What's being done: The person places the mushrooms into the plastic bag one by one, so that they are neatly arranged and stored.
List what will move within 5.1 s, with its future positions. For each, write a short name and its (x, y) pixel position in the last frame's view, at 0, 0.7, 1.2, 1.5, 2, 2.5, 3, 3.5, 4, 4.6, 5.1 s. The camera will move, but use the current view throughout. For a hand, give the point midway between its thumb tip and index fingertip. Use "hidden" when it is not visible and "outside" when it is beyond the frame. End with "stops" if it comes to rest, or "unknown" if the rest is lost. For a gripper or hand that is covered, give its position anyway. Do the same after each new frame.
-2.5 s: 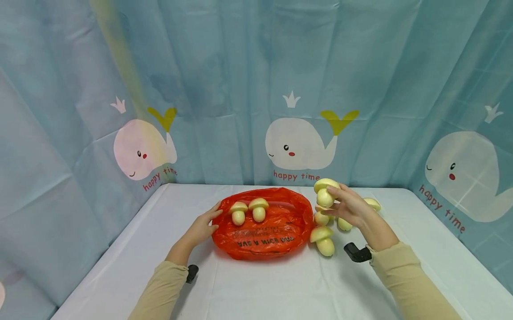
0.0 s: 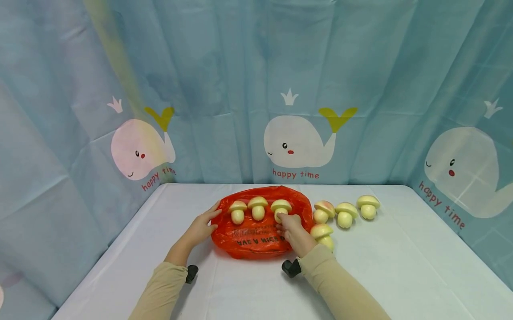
pale yellow toy mushroom: (323, 236) (323, 236) (323, 236) (323, 236) (323, 236) (323, 236) (323, 236) (323, 236) (322, 236) (322, 236) (316, 227)
right hand: (276, 217) (277, 218) (278, 221) (285, 212) (304, 208) (315, 209) (313, 223) (313, 228) (315, 230) (318, 230) (312, 222)

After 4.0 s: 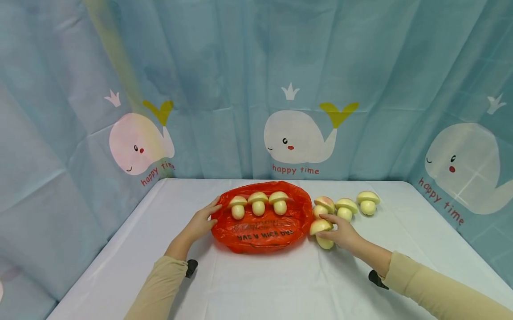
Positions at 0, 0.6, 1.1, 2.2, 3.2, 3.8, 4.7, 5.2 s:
pale yellow toy mushroom: (323, 233) (324, 233) (318, 224) (286, 214) (255, 216) (240, 225) stops
right hand: (315, 226) (318, 227) (312, 218) (282, 208) (251, 210) (237, 220) (237, 223) (245, 219)

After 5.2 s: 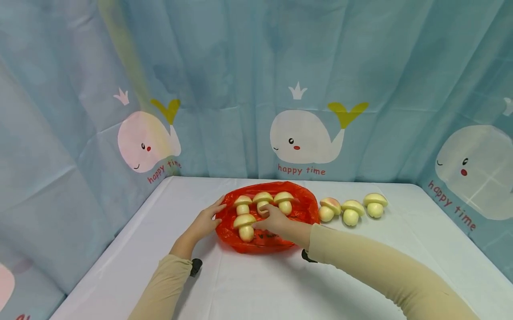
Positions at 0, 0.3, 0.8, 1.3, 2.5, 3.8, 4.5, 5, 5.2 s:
right hand: (250, 219) (261, 213) (283, 207) (299, 201) (334, 197) (364, 193) (368, 197) (373, 199) (376, 198)

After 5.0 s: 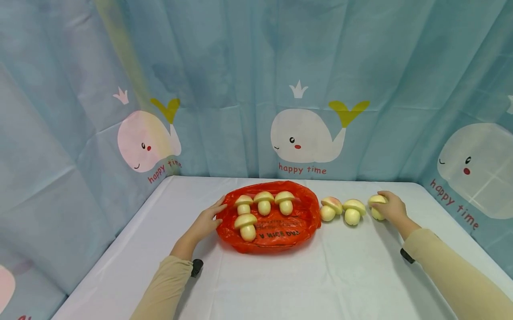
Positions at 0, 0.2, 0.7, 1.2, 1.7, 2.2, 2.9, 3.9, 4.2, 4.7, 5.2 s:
pale yellow toy mushroom: (378, 206) (381, 205) (381, 201) (372, 199) (358, 198) (346, 198) (325, 204) (298, 211) (289, 215) (280, 222) (268, 226)
right hand: (374, 199) (378, 197) (381, 191) (373, 191) (357, 190) (344, 190) (323, 196) (296, 205) (286, 208) (275, 215) (264, 221)

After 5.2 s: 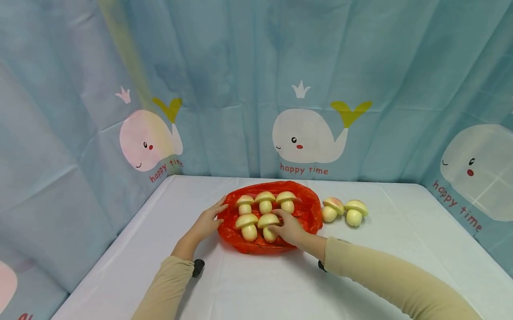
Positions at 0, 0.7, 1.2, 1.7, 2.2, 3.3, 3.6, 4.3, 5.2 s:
pale yellow toy mushroom: (355, 212) (355, 212) (355, 212) (355, 212) (355, 212) (359, 212) (357, 210) (342, 212) (309, 216)
right hand: (265, 221) (285, 217) (311, 202) (332, 197) (342, 198) (355, 203) (353, 202) (337, 204) (303, 209)

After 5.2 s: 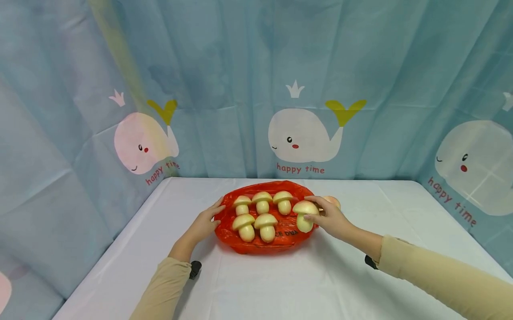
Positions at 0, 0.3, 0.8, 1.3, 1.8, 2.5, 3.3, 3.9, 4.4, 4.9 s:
pale yellow toy mushroom: (305, 215) (297, 216) (290, 223) stops
pink-tinged toy mushroom: (331, 204) (331, 204) (331, 204) (331, 204) (331, 204) (326, 208) (326, 192) (308, 193) (300, 201) (300, 208)
right hand: (300, 209) (289, 210) (283, 217) (282, 216) (298, 205) (321, 200) (324, 185) (303, 186) (293, 195) (292, 203)

